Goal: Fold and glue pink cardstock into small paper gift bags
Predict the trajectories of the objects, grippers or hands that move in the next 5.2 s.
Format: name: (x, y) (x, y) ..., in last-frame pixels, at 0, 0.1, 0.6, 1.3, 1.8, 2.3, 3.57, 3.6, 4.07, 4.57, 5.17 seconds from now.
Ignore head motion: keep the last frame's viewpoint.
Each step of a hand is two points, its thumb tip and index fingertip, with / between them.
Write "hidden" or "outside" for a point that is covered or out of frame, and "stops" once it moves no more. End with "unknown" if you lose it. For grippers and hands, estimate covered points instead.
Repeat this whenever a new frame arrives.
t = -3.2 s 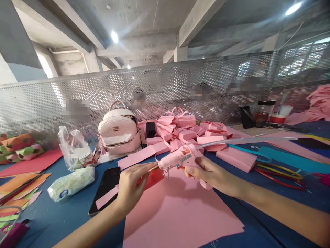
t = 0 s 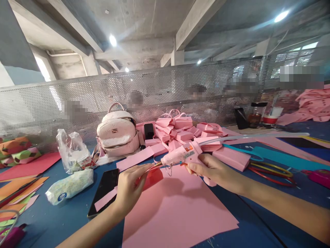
right hand: (186, 162)/(192, 172) (184, 162)/(190, 172) (181, 164)/(186, 173) (189, 159)/(196, 169) (191, 159)/(196, 169) (192, 160)/(197, 169) (190, 158)/(199, 168) (190, 159)/(198, 168) (188, 157)/(190, 168) (186, 160)/(185, 168) (191, 154)/(192, 166)

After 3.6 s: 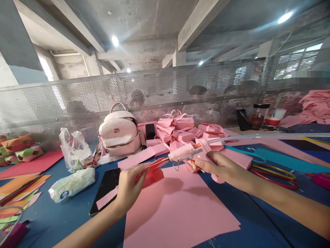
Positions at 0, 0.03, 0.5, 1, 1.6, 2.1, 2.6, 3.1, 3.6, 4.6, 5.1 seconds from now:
pink hot glue gun: hidden hidden hidden (195, 148) (208, 139) (218, 155) (220, 165) (218, 169) stops
folded pink cardstock bag: (153, 174) (153, 174) (152, 174) (153, 174) (153, 172) (151, 172) (155, 175) (155, 176) (159, 181) (164, 189) (163, 189)
left hand: (146, 167)/(154, 166) (146, 167)/(154, 165) (146, 167)/(154, 166) (146, 167)/(153, 166) (146, 168)/(152, 168) (145, 167)/(150, 166) (148, 170)/(153, 169) (148, 171)/(154, 169) (151, 174)/(159, 174) (156, 181)/(165, 179) (156, 177)/(160, 177)
right hand: (192, 158)/(201, 168) (192, 159)/(200, 169) (190, 157)/(192, 169) (188, 160)/(187, 168) (193, 154)/(194, 166) (215, 169)/(216, 176) (217, 180)/(211, 176) (240, 191)/(233, 176) (175, 173)/(170, 158) (159, 170)/(162, 171) (159, 171)/(162, 173)

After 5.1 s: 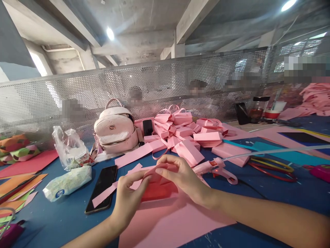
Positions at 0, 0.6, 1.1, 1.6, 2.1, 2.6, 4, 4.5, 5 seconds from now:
left hand: (151, 174)/(156, 174) (151, 170)/(150, 174) (151, 170)/(150, 175) (152, 174)/(152, 180) (152, 176)/(153, 182) (152, 176)/(154, 180) (152, 175)/(153, 179) stops
right hand: (154, 169)/(158, 170) (156, 170)/(160, 173) (156, 170)/(161, 174) (155, 176)/(159, 175) (156, 177)/(160, 178) (155, 177)/(159, 179) (157, 174)/(161, 177) (156, 173)/(160, 175) (157, 172)/(162, 174)

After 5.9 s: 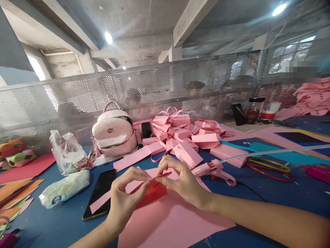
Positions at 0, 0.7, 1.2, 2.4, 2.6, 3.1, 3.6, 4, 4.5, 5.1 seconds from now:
folded pink cardstock bag: (153, 190) (153, 191) (152, 191) (153, 190) (152, 188) (152, 186) (161, 191) (162, 195) (158, 197) (158, 197)
left hand: (150, 179)/(150, 184) (151, 180)/(152, 185) (151, 180)/(151, 187) (150, 178)/(152, 182) (149, 177)/(153, 178) (146, 168)/(146, 176) (151, 173)/(153, 179) (156, 179)/(156, 182) (156, 179)/(155, 185) (155, 177)/(152, 189)
right hand: (154, 175)/(159, 180) (155, 178)/(158, 181) (155, 179)/(158, 182) (156, 175)/(160, 179) (157, 172)/(160, 175) (158, 166)/(158, 165) (161, 162)/(162, 163) (159, 170)/(162, 172) (162, 170)/(161, 163) (163, 169)/(161, 163)

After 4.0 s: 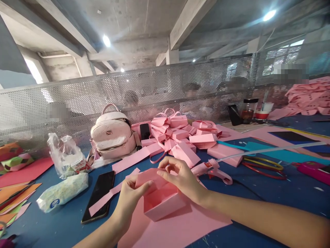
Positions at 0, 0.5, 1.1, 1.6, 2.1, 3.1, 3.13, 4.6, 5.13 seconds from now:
left hand: (154, 179)/(155, 182) (155, 179)/(154, 185) (153, 178)/(151, 189) (154, 178)/(153, 185) (153, 179)/(154, 183) (154, 179)/(153, 184) (153, 179)/(152, 185) (149, 177)/(155, 187) (157, 186)/(157, 196)
right hand: (157, 170)/(160, 172) (160, 170)/(159, 163) (161, 169)/(159, 163) (160, 170)/(156, 166) (161, 170)/(155, 164) (162, 170)/(155, 163) (162, 170)/(155, 163) (159, 164)/(159, 166) (155, 170)/(159, 175)

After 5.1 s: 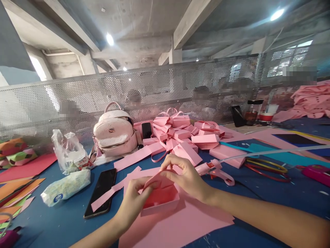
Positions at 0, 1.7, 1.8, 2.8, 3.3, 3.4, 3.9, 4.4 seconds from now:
pink hot glue gun: (210, 167) (178, 142) (176, 145) (178, 149) (177, 150) (177, 151) (176, 154) (177, 154)
folded pink cardstock bag: (159, 193) (152, 179) (153, 180) (153, 181) (154, 184) stops
left hand: (159, 184)/(159, 194) (147, 175)/(153, 179) (147, 176)/(154, 178) (148, 176)/(156, 175) (148, 179)/(154, 176) (148, 179)/(155, 175) (149, 178)/(158, 170) (149, 179)/(157, 172)
right hand: (158, 168)/(162, 174) (180, 151)/(192, 163) (177, 154)/(188, 163) (180, 156)/(185, 166) (178, 158)/(185, 171) (178, 159)/(185, 172) stops

